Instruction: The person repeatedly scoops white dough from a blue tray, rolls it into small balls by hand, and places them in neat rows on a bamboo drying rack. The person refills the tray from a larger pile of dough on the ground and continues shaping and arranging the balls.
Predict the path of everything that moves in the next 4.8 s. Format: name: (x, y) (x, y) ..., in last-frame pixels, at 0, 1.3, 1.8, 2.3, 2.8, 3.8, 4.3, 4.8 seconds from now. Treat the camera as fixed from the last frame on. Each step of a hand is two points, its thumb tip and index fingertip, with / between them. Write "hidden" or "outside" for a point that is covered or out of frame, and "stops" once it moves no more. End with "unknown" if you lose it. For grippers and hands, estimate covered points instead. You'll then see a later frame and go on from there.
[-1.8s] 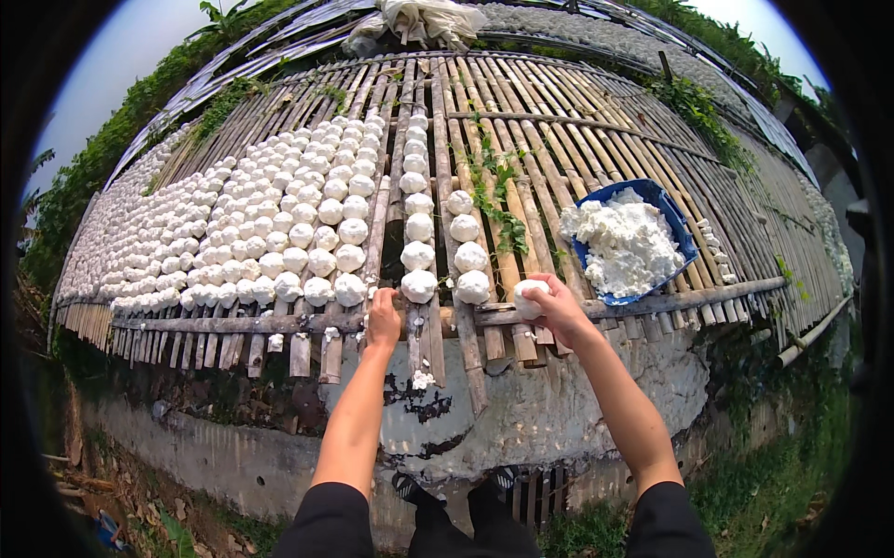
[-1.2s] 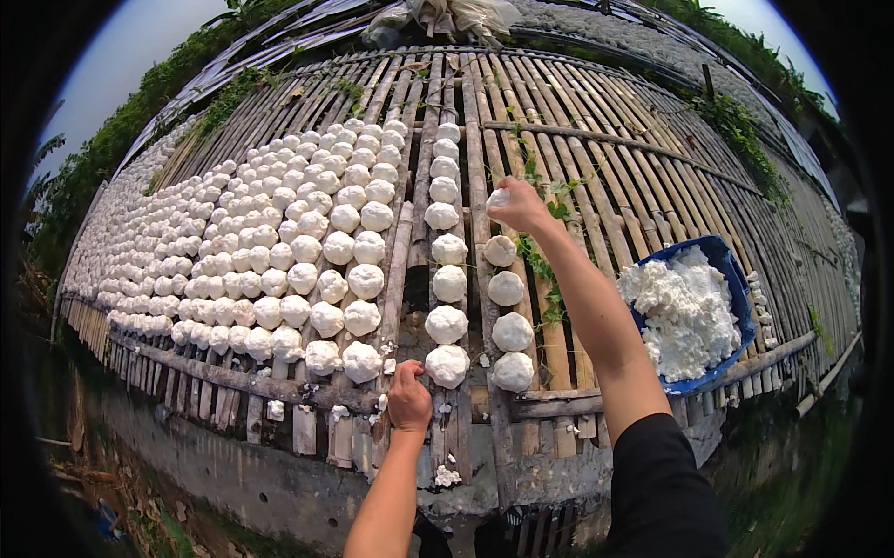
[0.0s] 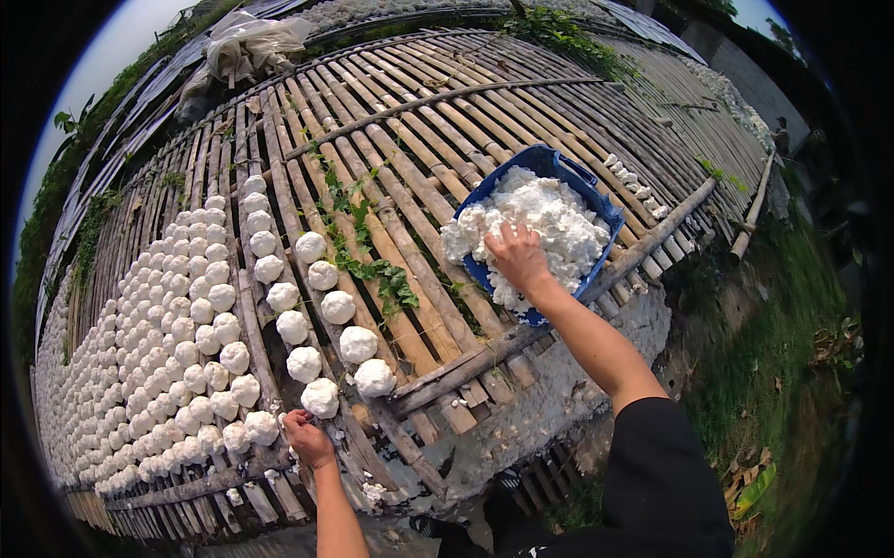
white dough ball: hidden (496, 479) (499, 480) (502, 505) (491, 512) (496, 489) (487, 494) (485, 492)
left hand: (300, 421)/(300, 418) (469, 446)/(491, 423) (467, 457)/(484, 440) (461, 476)/(495, 461) (452, 469)/(504, 453) (462, 456)/(496, 447) (447, 452)/(491, 442) (445, 459)/(473, 437)
right hand: (501, 253)/(493, 239) (495, 479)/(487, 459) (491, 500)/(498, 463) (496, 516)/(496, 488) (479, 528)/(477, 504) (480, 508)/(482, 481) (471, 511)/(471, 490) (472, 505)/(473, 482)

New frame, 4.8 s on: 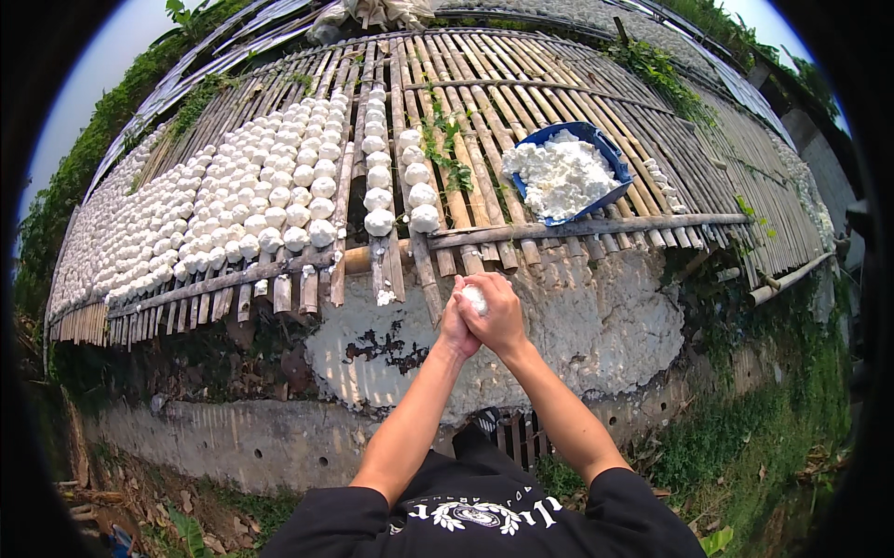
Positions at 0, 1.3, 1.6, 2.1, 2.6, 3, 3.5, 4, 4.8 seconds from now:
white dough ball: (474, 300) (476, 297) (469, 307) (495, 259) (443, 132) (407, 124) stops
left hand: (453, 276)/(480, 272) (449, 278)/(485, 279) (437, 277)/(472, 288) (357, 243)/(360, 229) (360, 252)/(359, 235) (360, 259)/(361, 244) (360, 257)/(361, 247) (351, 253)/(353, 245) (346, 251)/(348, 242)
right hand: (461, 300)/(469, 280) (467, 298)/(468, 285) (466, 321)/(461, 288) (490, 262)/(498, 241) (435, 132)/(446, 120) (403, 129)/(408, 113) (443, 121)/(449, 110) (550, 189)/(562, 177) (557, 173)/(574, 162)

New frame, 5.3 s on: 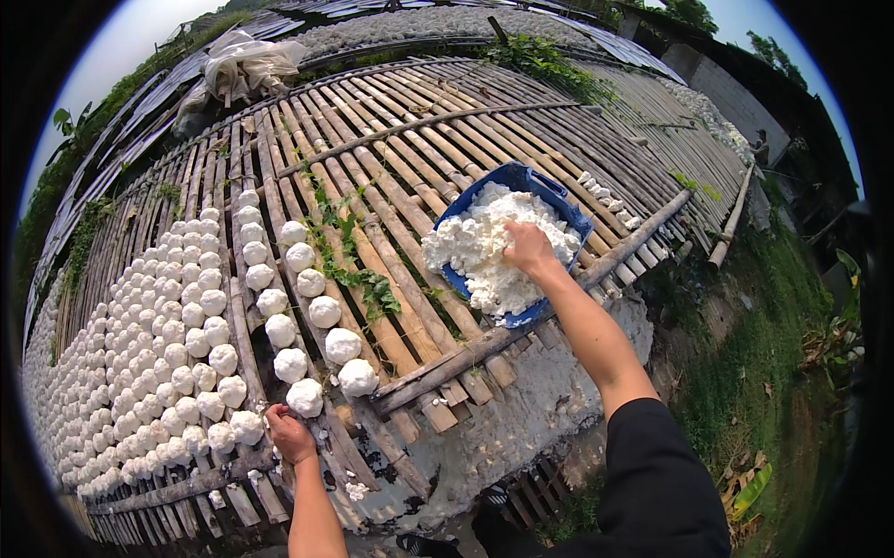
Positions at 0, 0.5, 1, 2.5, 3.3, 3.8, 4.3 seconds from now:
white dough ball: hidden (529, 251) (528, 237) (476, 518) (491, 539) (485, 538) (478, 530)
left hand: (281, 417)/(279, 406) (277, 412)/(270, 402) (379, 503)/(369, 495) (439, 494)/(486, 474) (440, 506)/(501, 485) (429, 518)/(487, 490) (441, 498)/(484, 480)
right hand: (507, 253)/(508, 228) (513, 230)/(520, 237) (541, 210)/(518, 213) (464, 539)/(457, 522) outside/(472, 547) (472, 552)/(471, 525) outside/(455, 546)

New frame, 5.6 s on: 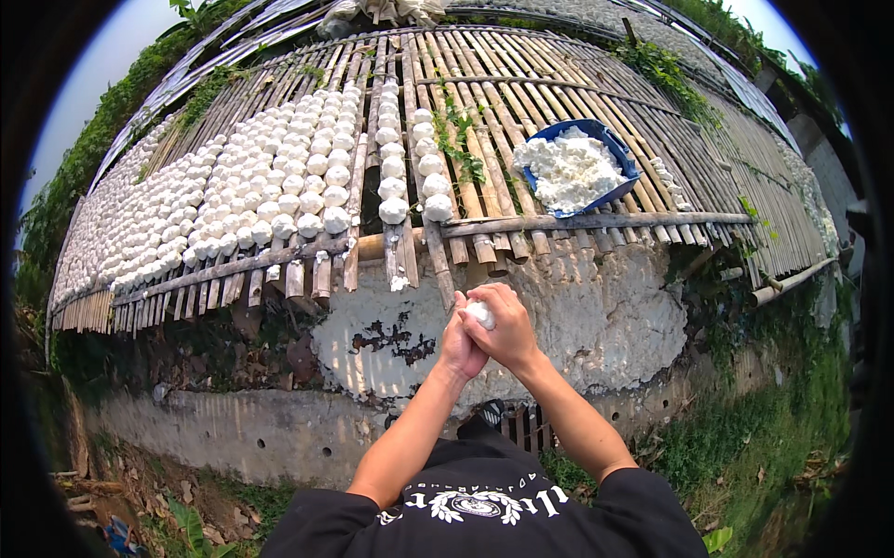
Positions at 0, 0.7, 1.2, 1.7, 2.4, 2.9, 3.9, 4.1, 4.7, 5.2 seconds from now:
white dough ball: (479, 315) (474, 318) (461, 304) (475, 213) (422, 96) (420, 107) stops
left hand: (459, 293)/(488, 294) (443, 287)/(492, 288) (429, 273)/(481, 291) (374, 231)/(377, 222) (380, 247)/(379, 237) (380, 248)/(381, 240) (362, 237)/(362, 234) stops
right hand: (466, 315)/(472, 296) (462, 322)/(464, 298) (462, 322)/(450, 293) (467, 229)/(471, 210) (419, 105)/(426, 95) (429, 77)/(436, 76) (543, 182)/(551, 168) (545, 174)/(557, 163) (557, 189)/(565, 166) (573, 164)/(584, 153)

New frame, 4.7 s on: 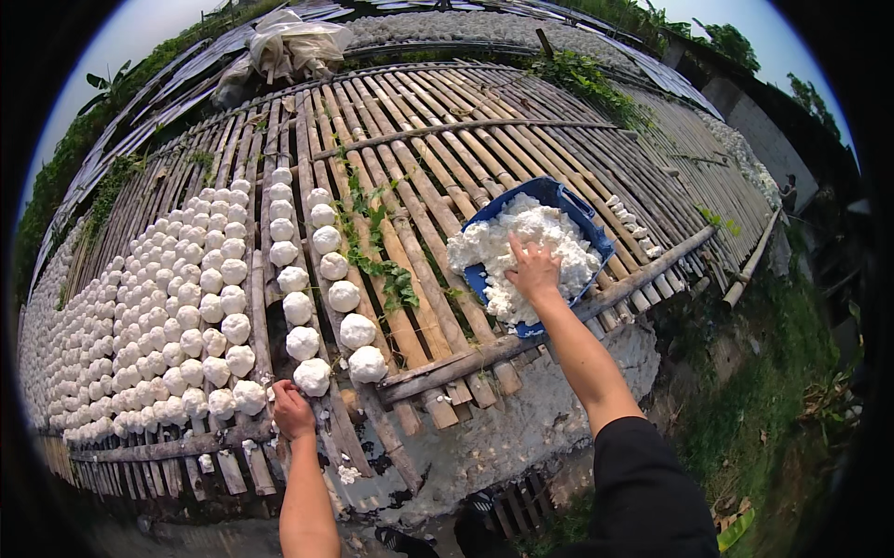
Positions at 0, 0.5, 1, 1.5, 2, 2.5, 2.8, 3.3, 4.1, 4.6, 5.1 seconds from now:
white dough ball: hidden hidden hidden hidden (535, 251) (484, 423) (487, 456) (470, 508) (445, 520) (451, 498) (447, 514)
left hand: (288, 389)/(287, 383) (289, 391)/(289, 385) (288, 392)/(289, 387) (287, 390)/(287, 385) (371, 387)/(363, 378) (464, 405)/(491, 393) (456, 436)/(483, 417) (435, 474)/(479, 467) (404, 482)/(454, 469) (410, 477)/(457, 463) (420, 473)/(467, 465)
right hand: (508, 278)/(514, 245) (524, 242)/(533, 220) (509, 267)/(516, 241) (512, 263)/(520, 242) (526, 226)/(529, 227) (484, 426)/(484, 407) (483, 453)/(486, 428) (450, 509)/(448, 488) (433, 532)/(430, 517) (438, 521)/(440, 491) (431, 534)/(425, 517)

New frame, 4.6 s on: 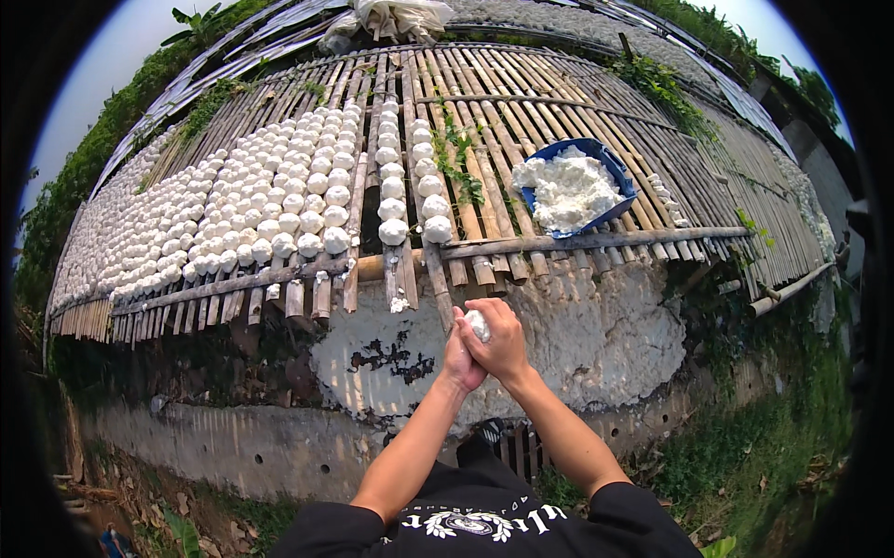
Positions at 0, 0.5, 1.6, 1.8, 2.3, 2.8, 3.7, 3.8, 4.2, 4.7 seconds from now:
white dough ball: (476, 325) (470, 336) (466, 307) (469, 308) (468, 301) (467, 309) (447, 311) (447, 315) (458, 275) (467, 163)
left hand: (449, 308)/(487, 307) (457, 305)/(495, 307) (449, 290)/(476, 284) (460, 292)/(485, 289) (454, 283)/(479, 271) (449, 285)/(475, 278) (443, 294)/(467, 289) (440, 291)/(466, 287) (391, 255)/(397, 254) (374, 256)/(376, 248)
right hand: (463, 329)/(472, 302) (455, 336)/(455, 314) (457, 307)/(461, 288) (454, 309)/(456, 293) (462, 299)/(465, 283) (451, 314)/(453, 297) (442, 316)/(439, 299) (435, 324)/(429, 302) (450, 289)/(449, 261) (456, 169)/(466, 156)

